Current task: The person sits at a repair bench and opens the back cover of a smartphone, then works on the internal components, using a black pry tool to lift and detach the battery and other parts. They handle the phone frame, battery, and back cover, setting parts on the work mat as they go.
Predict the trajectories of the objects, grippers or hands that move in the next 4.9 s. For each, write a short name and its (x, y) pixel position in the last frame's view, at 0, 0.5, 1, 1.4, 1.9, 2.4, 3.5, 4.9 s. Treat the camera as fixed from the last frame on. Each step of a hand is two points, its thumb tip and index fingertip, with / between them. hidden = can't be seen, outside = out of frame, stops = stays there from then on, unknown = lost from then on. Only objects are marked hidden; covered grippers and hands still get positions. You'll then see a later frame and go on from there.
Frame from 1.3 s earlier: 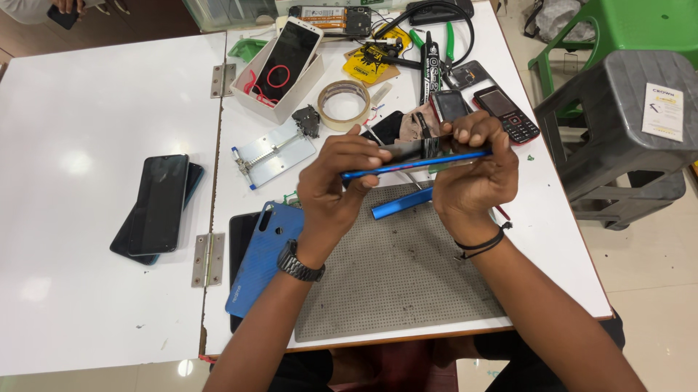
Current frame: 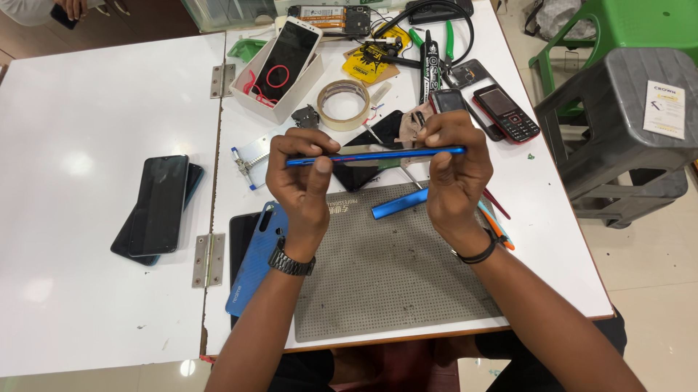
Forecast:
blue smartphone with exposed battery: (376, 156) (372, 157) (352, 152) (340, 164) (363, 162) (389, 116) (358, 189) (362, 281)
left hand: (330, 159)/(314, 150) (330, 158)/(313, 153) (292, 138)/(296, 139) (271, 129)/(305, 135) (294, 131)/(335, 131) (360, 141)/(345, 123) (306, 145)/(332, 142) (225, 118)/(258, 114)
right hand: (438, 157)/(435, 140) (433, 157)/(424, 140) (421, 161)/(407, 137) (375, 200)/(372, 166) (371, 187)/(384, 161) (411, 132)/(401, 139) (361, 218)/(374, 156) (353, 299)/(362, 236)

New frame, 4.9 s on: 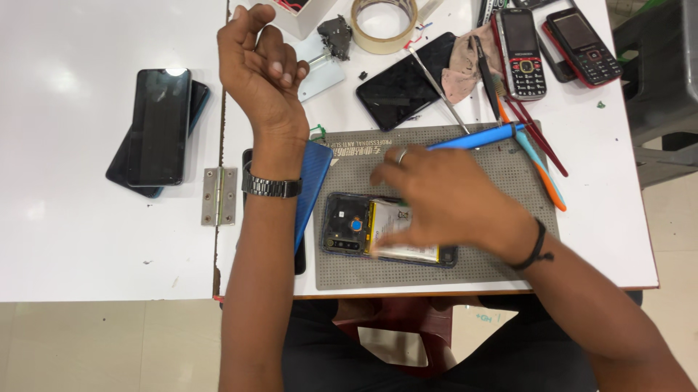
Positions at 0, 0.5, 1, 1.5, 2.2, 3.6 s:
blue-handled screwdriver: (469, 140) (458, 145) (478, 111) (465, 104) (465, 97) (460, 100)
left hand: (235, 18)/(276, 17) (338, 34)/(340, 31) (370, 91)/(366, 86) (314, 97)/(306, 98) (328, 63)/(336, 20) (335, 63)/(335, 30)
right hand: (375, 247)/(389, 180) (440, 154)/(444, 130) (464, 121)/(476, 93) (460, 99)/(479, 60) (443, 103)/(475, 50) (430, 111)/(458, 48)

